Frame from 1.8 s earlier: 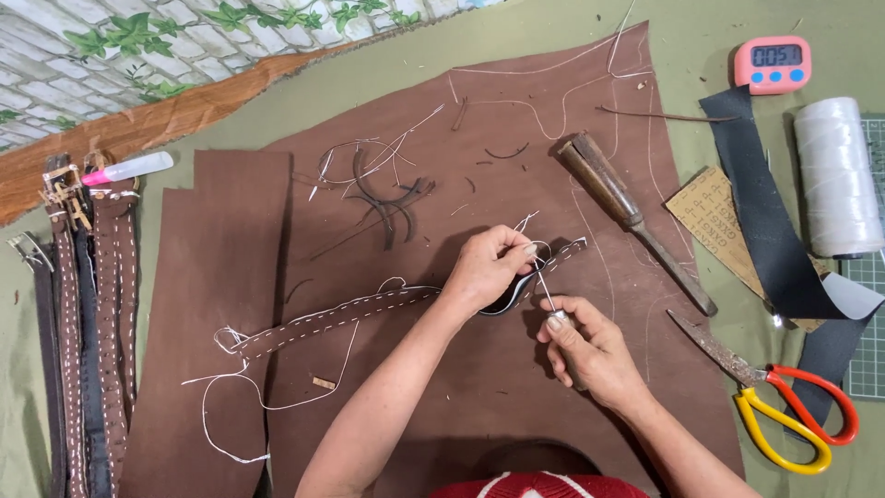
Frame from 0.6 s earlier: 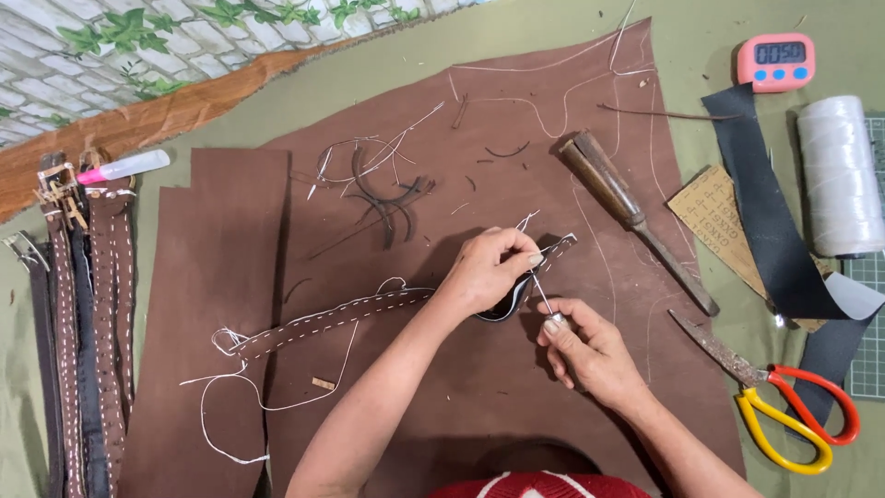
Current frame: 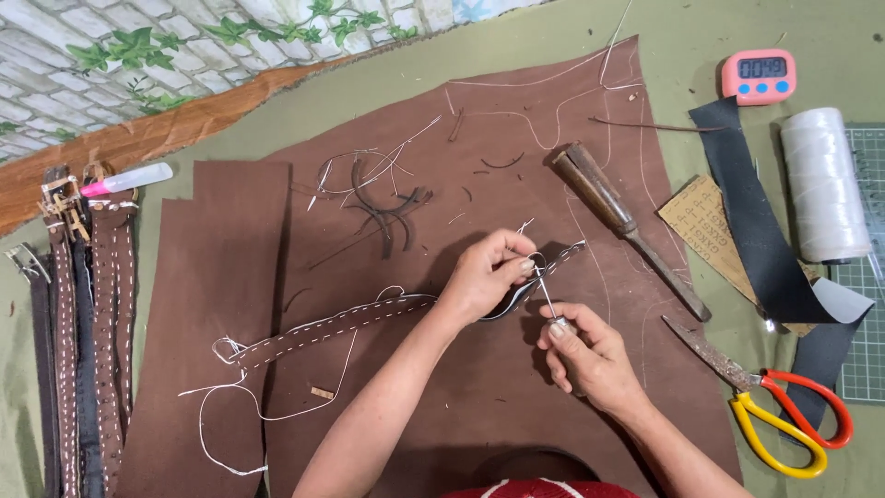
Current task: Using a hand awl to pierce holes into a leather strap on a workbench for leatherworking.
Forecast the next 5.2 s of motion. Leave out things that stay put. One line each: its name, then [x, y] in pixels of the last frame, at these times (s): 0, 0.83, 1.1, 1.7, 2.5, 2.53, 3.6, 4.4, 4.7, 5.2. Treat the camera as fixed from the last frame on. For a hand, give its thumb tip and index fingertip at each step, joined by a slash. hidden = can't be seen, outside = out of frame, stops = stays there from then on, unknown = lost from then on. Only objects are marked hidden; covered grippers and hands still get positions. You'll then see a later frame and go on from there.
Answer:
hand awl with pale wooden handle: [560, 326] [561, 324] [566, 342] [567, 338] [569, 345] [569, 343] [631, 339] [558, 343] [561, 327] [635, 260]
left hand: [529, 264]/[529, 252] [539, 277]/[533, 275] [524, 276]/[526, 280] [520, 276]/[522, 281] [521, 286]/[523, 270] [520, 288]/[524, 268] [512, 286]/[528, 266] [511, 289]/[525, 264] stops
right hand: [554, 329]/[543, 313] [554, 324]/[542, 309] [556, 325]/[541, 319] [559, 336]/[544, 320] [569, 335]/[545, 321] [567, 336]/[544, 322] [591, 342]/[602, 312] [550, 346]/[545, 336] [556, 330]/[549, 320] [605, 260]/[624, 242]

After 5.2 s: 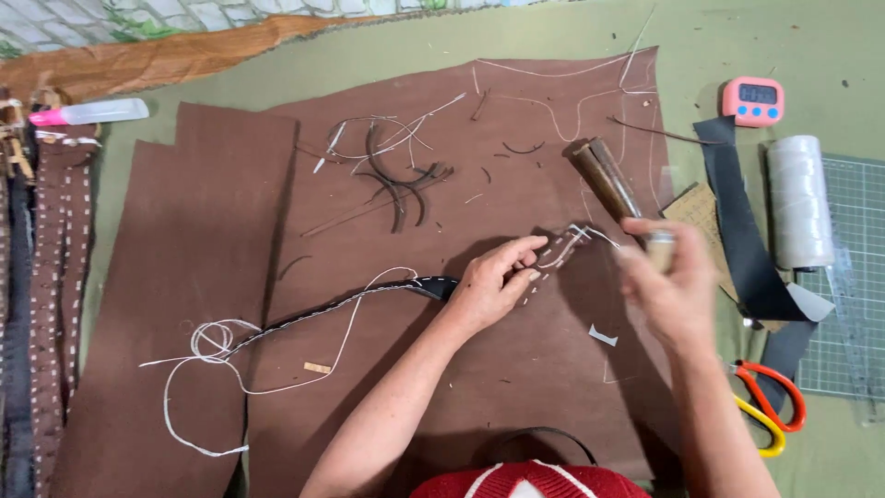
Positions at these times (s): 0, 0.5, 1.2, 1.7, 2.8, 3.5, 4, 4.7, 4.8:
brown and black stitched leather strap: [429, 286] [430, 293] [430, 306] [430, 314] [429, 316] [428, 314] [408, 322] [413, 321] [422, 312]
hand awl with pale wooden handle: [660, 249] [613, 237] [616, 240] [613, 239] [571, 308] [575, 312] [582, 319] [563, 303] [552, 292]
left hand: [531, 273]/[544, 242] [543, 290]/[537, 255] [539, 273]/[536, 257] [536, 275]/[539, 265] [531, 271]/[539, 264] [532, 264]/[538, 267] [537, 281]/[536, 281] [542, 269]/[537, 258] [542, 260]/[531, 237]
right hand: [630, 247]/[650, 232] [576, 238]/[594, 223] [581, 239]/[600, 227] [578, 236]/[598, 224] [562, 318]/[562, 283] [566, 323]/[563, 289] [573, 338]/[565, 299] [549, 315]/[552, 279] [533, 297]/[536, 266]

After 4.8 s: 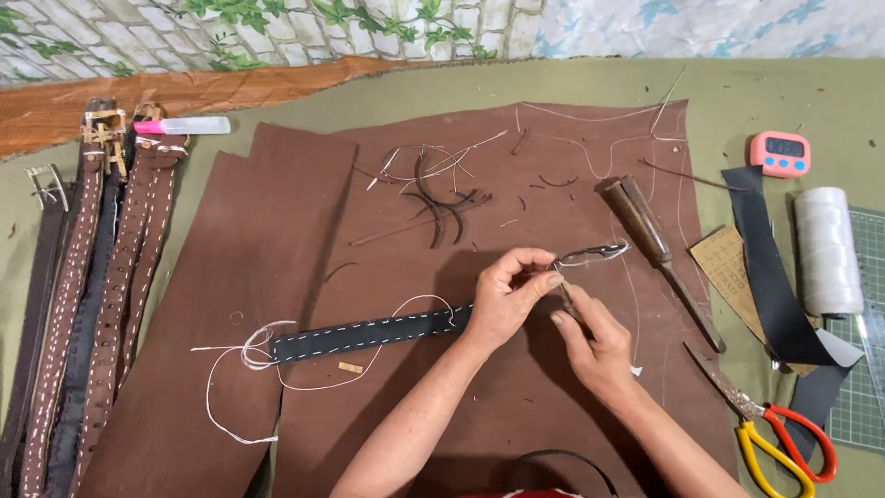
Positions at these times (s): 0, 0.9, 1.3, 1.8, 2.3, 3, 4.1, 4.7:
brown and black stitched leather strap: [449, 320] [464, 309] [463, 300] [461, 295] [465, 292] [470, 295] [465, 302] [467, 308]
left hand: [565, 280]/[557, 258] [548, 275]/[561, 268] [556, 280]/[568, 281] [553, 280]/[561, 274] [554, 285]/[564, 280] stops
right hand: [555, 315]/[559, 285] [578, 270]/[560, 289] [588, 275]/[560, 316] [581, 254]/[549, 299] [583, 268]/[559, 299] [585, 271]/[558, 298] [580, 270]/[557, 308] [593, 266]/[574, 307]

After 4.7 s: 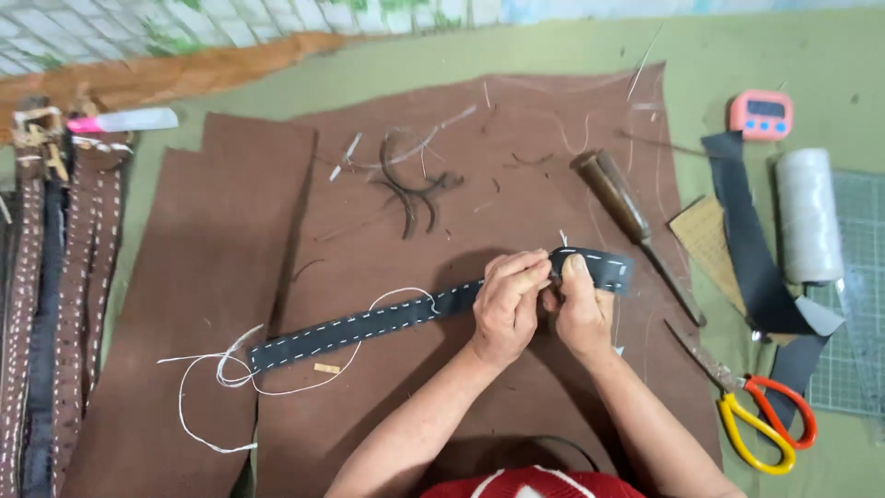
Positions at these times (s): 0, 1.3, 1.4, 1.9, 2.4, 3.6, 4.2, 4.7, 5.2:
brown and black stitched leather strap: [448, 302] [435, 301] [433, 300] [433, 302] [432, 305] [424, 308] [425, 304] [428, 304] [421, 308]
hand awl with pale wooden handle: [552, 293] [548, 328] [549, 327] [558, 325] [553, 293] [563, 299] [570, 289] [565, 332] [556, 292]
left hand: [539, 275]/[550, 267] [523, 254]/[526, 245] stops
right hand: [578, 249]/[559, 293] [547, 293]/[534, 294] [550, 290]/[533, 296] [554, 288]/[541, 301] [548, 292]/[543, 306] [550, 305]/[548, 285] [558, 296]/[559, 276] [566, 304]/[540, 308] [557, 298]/[560, 283]

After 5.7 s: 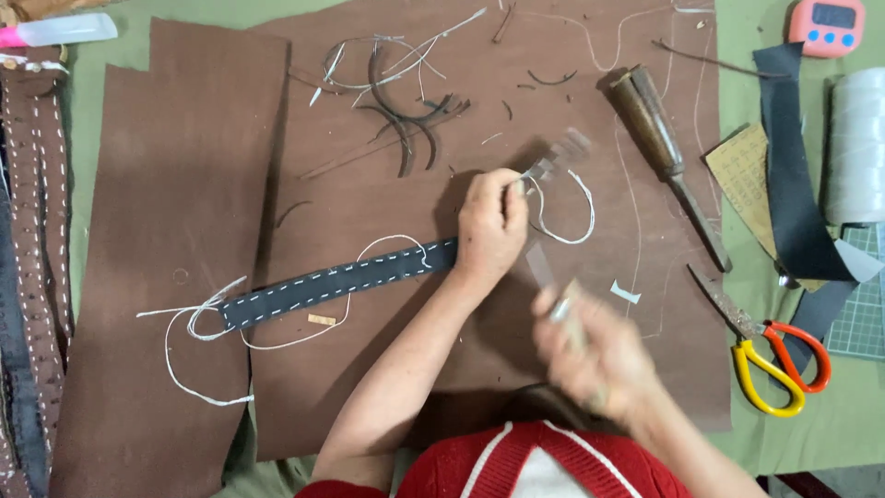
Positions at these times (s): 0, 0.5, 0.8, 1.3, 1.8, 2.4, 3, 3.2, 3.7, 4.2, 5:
brown and black stitched leather strap: [422, 259] [416, 264] [413, 272] [403, 283] [401, 299] [425, 304] [436, 294] [442, 295] [457, 298] [472, 299] [431, 309]
hand awl with pale wooden handle: [566, 315] [663, 202] hidden hidden hidden hidden hidden hidden hidden hidden [571, 283]
left hand: [527, 203]/[530, 195] [531, 219]/[537, 225] [529, 223]/[534, 220] [526, 220]/[532, 216] [534, 232]/[546, 223] [568, 247]/[581, 233] [585, 241]/[597, 227] [594, 238]/[604, 221] [586, 246]/[592, 233] [594, 239]/[596, 226] [556, 245]/[562, 246]
right hand: [570, 294]/[541, 302] [639, 196]/[628, 168] [580, 239]/[566, 228] [563, 245]/[550, 232] [560, 267]/[552, 237] [608, 217]/[576, 210] [609, 208]/[584, 211] [614, 206]/[585, 216] [610, 209]/[569, 224] [603, 210]/[570, 225] [554, 280]/[567, 314]

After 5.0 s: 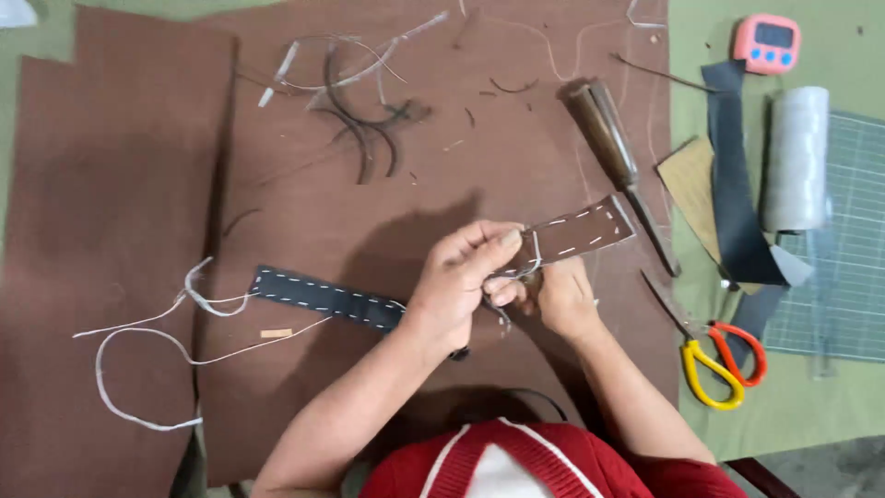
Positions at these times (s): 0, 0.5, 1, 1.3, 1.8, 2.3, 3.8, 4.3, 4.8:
brown and black stitched leather strap: [393, 317] [385, 320] [389, 320] [384, 318] [383, 319] [396, 324] [384, 321] [385, 328] [372, 331]
left hand: [518, 250]/[525, 250] [517, 240]/[522, 236] [518, 240]/[524, 238] [513, 236]/[521, 233] [509, 234]/[518, 230] [511, 228]/[514, 218] [508, 224]/[516, 220] [532, 246]/[520, 220] [532, 278]/[525, 270]
right hand: [517, 280]/[530, 313] [521, 260]/[514, 295] [532, 251]/[524, 298] [531, 248]/[521, 296] [525, 250]/[505, 296] [562, 246]/[551, 240] [562, 268]/[559, 255] [557, 255]/[546, 255] [556, 300]/[557, 238]

